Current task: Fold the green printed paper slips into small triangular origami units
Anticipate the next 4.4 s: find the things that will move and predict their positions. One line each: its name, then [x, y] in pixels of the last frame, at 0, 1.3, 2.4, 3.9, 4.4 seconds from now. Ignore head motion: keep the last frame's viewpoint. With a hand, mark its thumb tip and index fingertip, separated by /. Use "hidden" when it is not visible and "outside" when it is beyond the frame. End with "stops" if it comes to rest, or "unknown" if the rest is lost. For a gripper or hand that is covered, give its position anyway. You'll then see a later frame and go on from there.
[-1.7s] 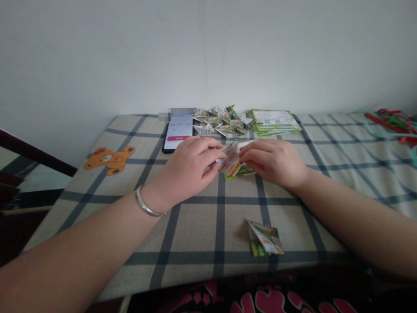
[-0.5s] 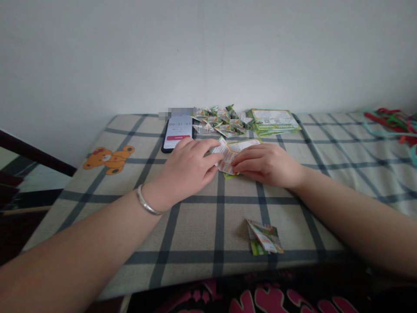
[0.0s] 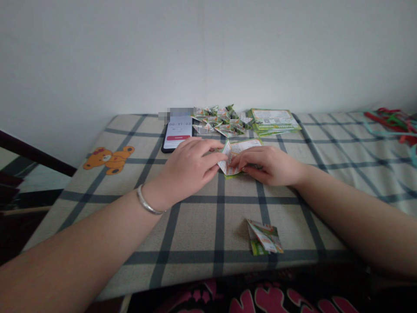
left hand: [217, 163]/[225, 159] [223, 168]/[223, 169] [226, 182]/[234, 172] [224, 181]/[229, 173] [223, 181]/[227, 174]
right hand: [245, 169]/[236, 173] [236, 160]/[238, 163] [239, 168]/[235, 167] [237, 165]/[233, 166] [236, 170]/[233, 171]

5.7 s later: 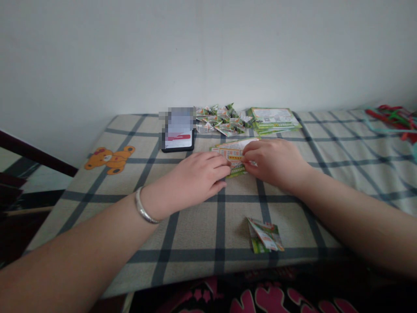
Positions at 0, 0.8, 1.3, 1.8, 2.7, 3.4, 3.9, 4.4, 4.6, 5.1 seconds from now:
left hand: [225, 184]/[229, 175] [223, 184]/[230, 174] [221, 181]/[231, 175] [227, 181]/[230, 177] [224, 172]/[220, 171] [221, 167]/[224, 168] [220, 170]/[224, 170] [221, 164]/[223, 166] [220, 161]/[222, 163] [214, 156]/[221, 144]
right hand: [248, 161]/[249, 164] [254, 157]/[255, 162] [249, 156]/[251, 158] [247, 155]/[252, 158] [237, 167]/[236, 165] [243, 159]/[238, 161] [240, 168]/[234, 168] [243, 159]/[240, 160] [246, 155]/[242, 153] [241, 156]/[245, 156]

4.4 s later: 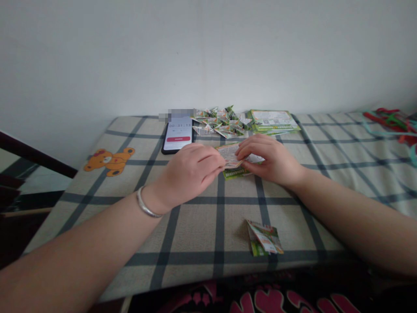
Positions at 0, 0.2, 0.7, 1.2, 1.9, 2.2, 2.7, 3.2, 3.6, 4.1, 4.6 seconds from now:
left hand: [220, 166]/[222, 168] [219, 164]/[221, 165] [213, 158]/[220, 147] [216, 161]/[226, 153] [220, 176]/[230, 171] [218, 173]/[229, 167] [219, 175]/[229, 171] [220, 181]/[231, 177] [219, 180]/[231, 178] [219, 179]/[230, 176] [218, 179]/[231, 173]
right hand: [242, 161]/[239, 162] [245, 157]/[240, 155] [240, 158]/[244, 158] [239, 158]/[246, 158] [243, 155]/[235, 147] [248, 159]/[238, 159] [244, 164]/[238, 167] [239, 163]/[235, 165] [239, 162]/[236, 164] [234, 159]/[237, 162] [233, 160]/[237, 163]

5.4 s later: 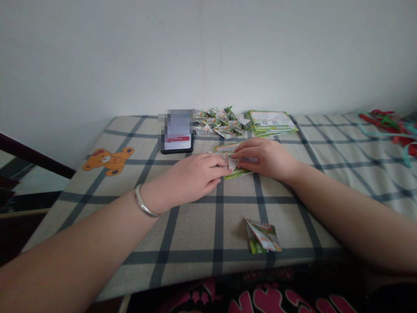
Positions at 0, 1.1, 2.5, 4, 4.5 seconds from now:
left hand: [218, 180]/[231, 174] [220, 178]/[230, 169] [187, 145]/[189, 125] [222, 180]/[230, 171] [222, 181]/[229, 171]
right hand: [239, 164]/[233, 159] [235, 161]/[230, 161] [237, 162]/[231, 163] [240, 165]/[234, 166] [238, 169]/[235, 170]

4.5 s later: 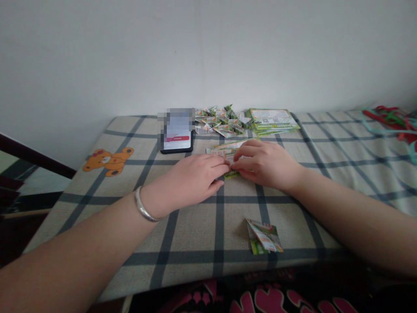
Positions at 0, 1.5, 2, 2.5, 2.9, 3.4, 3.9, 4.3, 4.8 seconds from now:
partly folded green printed paper slip: [229, 160] [229, 160] [231, 160] [229, 161] [231, 162] [231, 162] [230, 162] [225, 165] [222, 169]
left hand: [222, 181]/[229, 171] [217, 177]/[229, 172] [221, 178]/[229, 171] [221, 175]/[225, 169] [221, 174]/[225, 166] [220, 170]/[223, 165] [216, 169]/[220, 165] [211, 161]/[215, 161] [210, 167]/[223, 161]
right hand: [239, 168]/[236, 170] [241, 157]/[233, 145] [236, 163]/[227, 145] [237, 161]/[228, 154] [243, 157]/[231, 155] [243, 159]/[231, 156] [240, 159]/[231, 159] [237, 169]/[230, 168] [236, 173]/[232, 173]

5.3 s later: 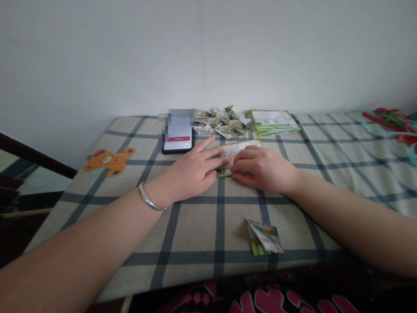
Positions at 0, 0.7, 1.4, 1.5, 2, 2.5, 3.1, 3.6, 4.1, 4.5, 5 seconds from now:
left hand: [216, 170]/[227, 164] [223, 173]/[221, 169] [218, 168]/[217, 169] [218, 168]/[217, 169] [217, 170]/[214, 171] [220, 171]/[219, 169] [221, 172]/[217, 173] [224, 169]/[217, 172] [220, 164]/[218, 165] [223, 169]/[220, 166] [219, 168]/[222, 167]
right hand: [235, 176]/[234, 175] [235, 175]/[235, 175] [233, 173]/[232, 172] [233, 172]/[232, 172] [242, 171]/[238, 173] [245, 167]/[236, 167] [236, 170]/[231, 168] [234, 166]/[234, 168] [231, 165]/[233, 168] stops

